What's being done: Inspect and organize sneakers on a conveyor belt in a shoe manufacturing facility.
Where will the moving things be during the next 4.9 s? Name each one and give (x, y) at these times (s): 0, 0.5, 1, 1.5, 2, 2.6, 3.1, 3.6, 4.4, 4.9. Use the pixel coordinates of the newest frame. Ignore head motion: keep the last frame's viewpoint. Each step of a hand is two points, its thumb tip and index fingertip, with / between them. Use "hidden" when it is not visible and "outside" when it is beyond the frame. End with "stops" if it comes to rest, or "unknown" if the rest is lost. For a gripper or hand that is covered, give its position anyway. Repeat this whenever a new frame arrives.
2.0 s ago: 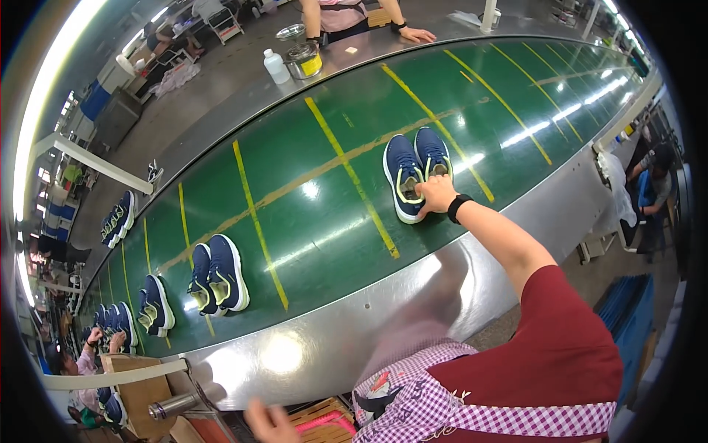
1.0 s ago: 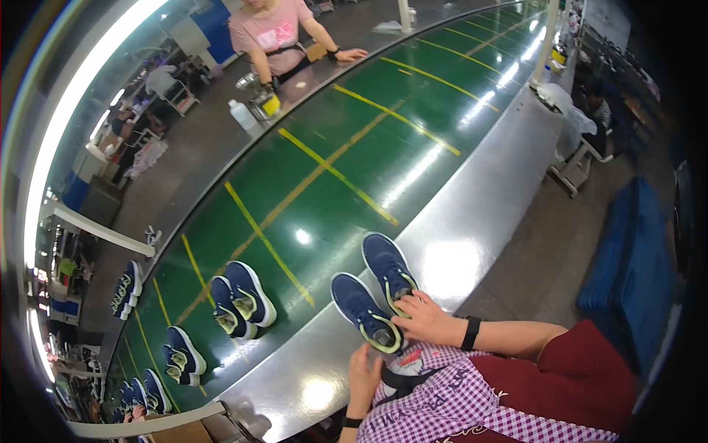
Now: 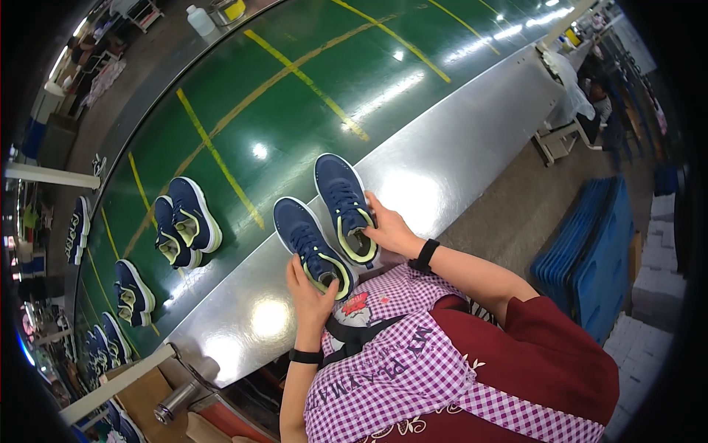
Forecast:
navy sneaker with lime lining, left foot: (312, 246) (301, 245) (258, 243) (248, 271) (252, 304) (242, 309) (271, 274) (256, 274) stops
navy sneaker with lime lining, right foot: (345, 208) (343, 210) (335, 213) (335, 213) (335, 213) (335, 213) (326, 228) (318, 226) (310, 229) (306, 241)
left hand: (334, 281)/(296, 255) (309, 274)/(285, 257) (285, 269)/(248, 258) (280, 289)/(246, 275) (299, 318)/(291, 323) (280, 327)/(274, 328) (276, 293)/(268, 282) (323, 256)/(303, 221) (321, 265)/(317, 250) (305, 319)/(293, 293)
right hand: (365, 227)/(371, 193) (367, 230)/(361, 194) (344, 262)/(326, 242) (317, 303)/(298, 256) (315, 312)/(287, 265) (300, 315)/(266, 281) (350, 248)/(347, 213) (344, 256)/(334, 220) (341, 262)/(330, 219) (334, 268)/(328, 224)

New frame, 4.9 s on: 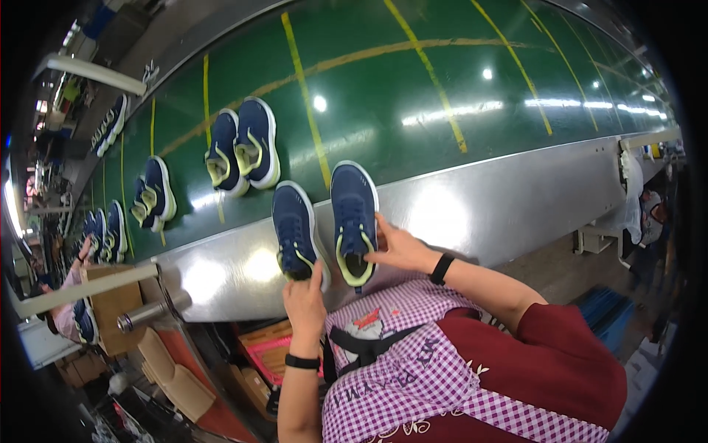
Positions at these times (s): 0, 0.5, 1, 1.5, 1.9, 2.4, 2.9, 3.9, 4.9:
navy sneaker with lime lining, left foot: (295, 230) (309, 227) (317, 76) (333, 69) stops
navy sneaker with lime lining, right foot: (354, 221) (354, 225) (364, 80) (369, 59) stops
left hand: (319, 292)/(320, 264) (357, 290)/(341, 274) (358, 125)/(342, 109) (353, 154)/(345, 121) (249, 90)/(287, 60) (354, 103)/(362, 98) (374, 104)/(393, 85) (298, 288)/(271, 260) (264, 279)/(262, 260)
right hand: (368, 258)/(378, 213) (444, 205)/(452, 181) (453, 234)/(462, 211) (449, 235)/(459, 212) (447, 228)/(457, 205) (442, 230)/(452, 207) (440, 238)/(450, 214) (439, 224)/(449, 201) (351, 277)/(360, 250)

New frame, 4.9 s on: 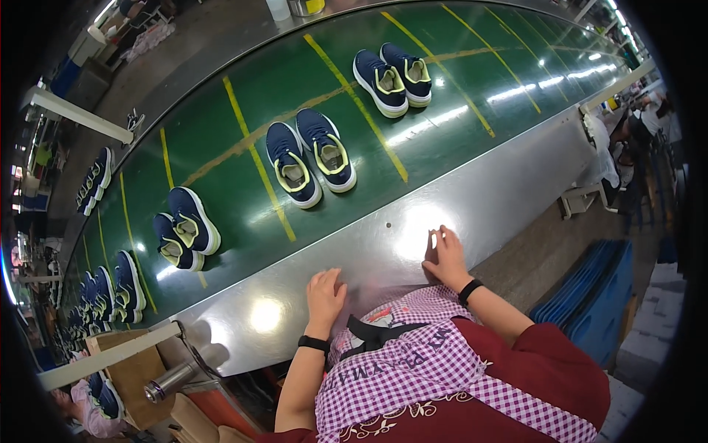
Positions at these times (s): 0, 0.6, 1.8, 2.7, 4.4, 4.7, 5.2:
navy sneaker with lime lining, left foot: (292, 165) (289, 155) (285, 253) (295, 260) (287, 264) (279, 266) (277, 270)
navy sneaker with lime lining, right foot: (326, 151) (327, 149) (329, 246) (337, 248) (333, 254) (326, 255) (326, 259)
left hand: (344, 289)/(338, 269) (328, 199)/(327, 166) (352, 299)/(328, 283) (368, 299)/(352, 280) (351, 301)/(337, 281) (341, 306)/(329, 283) (338, 311)/(326, 287)
right hand: (429, 260)/(435, 232) (423, 278)/(427, 229) (426, 253)/(423, 214) (504, 340)/(422, 369) (561, 170)/(564, 158) (424, 298)/(414, 295) (409, 289)/(407, 285)

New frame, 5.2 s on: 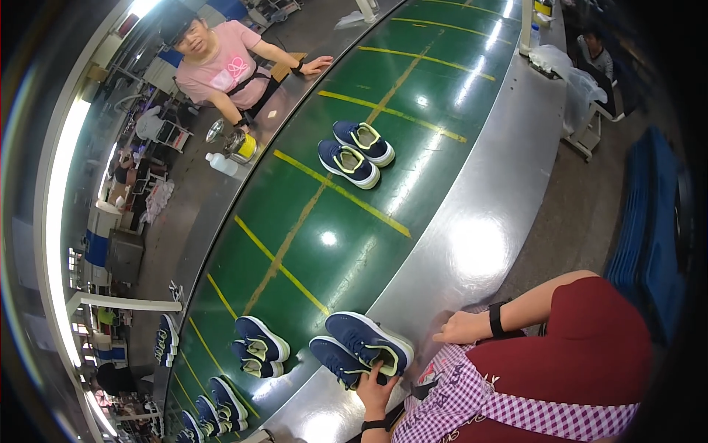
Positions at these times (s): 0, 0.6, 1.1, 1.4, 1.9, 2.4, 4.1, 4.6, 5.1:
navy sneaker with lime lining, left foot: (337, 362) (336, 363) (335, 364) (331, 370) (330, 378) (329, 363) (310, 391) stops
navy sneaker with lime lining, right foot: (370, 342) (367, 346) (366, 351) (364, 361) (363, 369) (362, 352) (346, 342) (346, 344) (343, 356)
left hand: (399, 376)/(382, 362) (399, 379)/(378, 362) (395, 385)/(374, 366) (391, 396)/(374, 381) (388, 405)/(373, 392) (390, 380)/(370, 363) (367, 362)/(355, 351) (354, 360)/(347, 358) (336, 404)/(320, 402)
right hand: (448, 339)/(446, 336) (448, 338)/(438, 335) (459, 320)/(461, 314) (459, 323)/(462, 318) (456, 327)/(458, 322) (449, 316)/(461, 317) (387, 376)/(379, 360) (386, 372)/(380, 361) (378, 383)/(361, 369)

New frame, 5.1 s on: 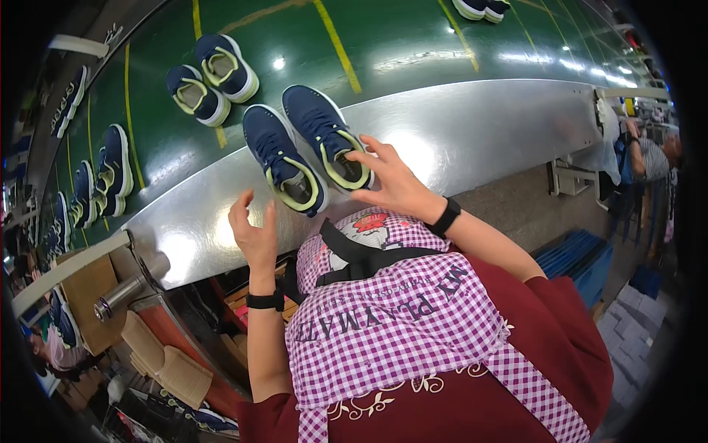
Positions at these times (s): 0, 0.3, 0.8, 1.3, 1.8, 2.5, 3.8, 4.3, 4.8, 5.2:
navy sneaker with lime lining, left foot: (282, 159) (269, 156) (263, 148) (254, 160) (254, 160) (249, 164) (294, 120) outside outside outside
navy sneaker with lime lining, right foot: (325, 136) (325, 139) (325, 139) (320, 133) (309, 127) (308, 141) (339, 102) outside outside outside
navy sneaker with lime lining, left foot: (197, 95) (197, 95) (197, 95) (197, 95) (197, 95) (197, 95) (197, 95) (197, 95) (197, 95) (208, 114)
navy sneaker with lime lining, right foot: (227, 68) (227, 68) (227, 68) (227, 68) (227, 68) (227, 68) (227, 68) (227, 68) (227, 68) (246, 81)
left hand: (273, 204)/(253, 193) (290, 182)/(279, 164) (290, 180)/(297, 174) (270, 184)/(243, 154) (346, 168)/(330, 128) (273, 201)/(265, 181) (245, 200)/(224, 190) (260, 204)/(226, 200) unknown
right hand: (357, 192)/(351, 161) (319, 214)/(312, 204) (308, 214)/(305, 207) (333, 215)/(322, 196) (331, 201)/(313, 190) (316, 229)/(296, 199) (327, 181)/(332, 152) (390, 9)/outside (258, 95)/(232, 74) (238, 148)/(238, 126)

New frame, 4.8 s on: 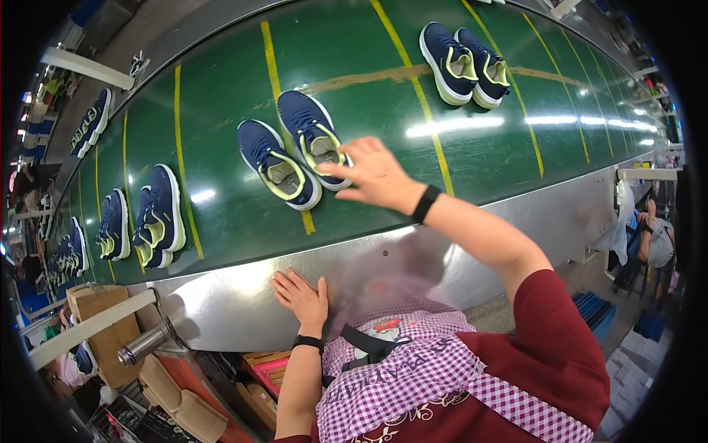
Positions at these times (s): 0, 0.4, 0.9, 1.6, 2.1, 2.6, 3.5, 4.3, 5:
navy sneaker with lime lining, left foot: (278, 165) (290, 202) (320, 276) (311, 291) stops
navy sneaker with lime lining, right foot: (314, 138) (330, 168) (367, 243) (359, 238) (357, 240) (357, 245) (354, 250) (340, 238) (339, 236)
right hand: (343, 190)/(322, 166) (316, 239)/(316, 215) (376, 306)/(371, 290) (368, 296)/(366, 288) (362, 297)/(360, 290) (364, 303)/(363, 291) (366, 266)/(370, 262) (354, 256)/(358, 253) (359, 267)/(359, 233)

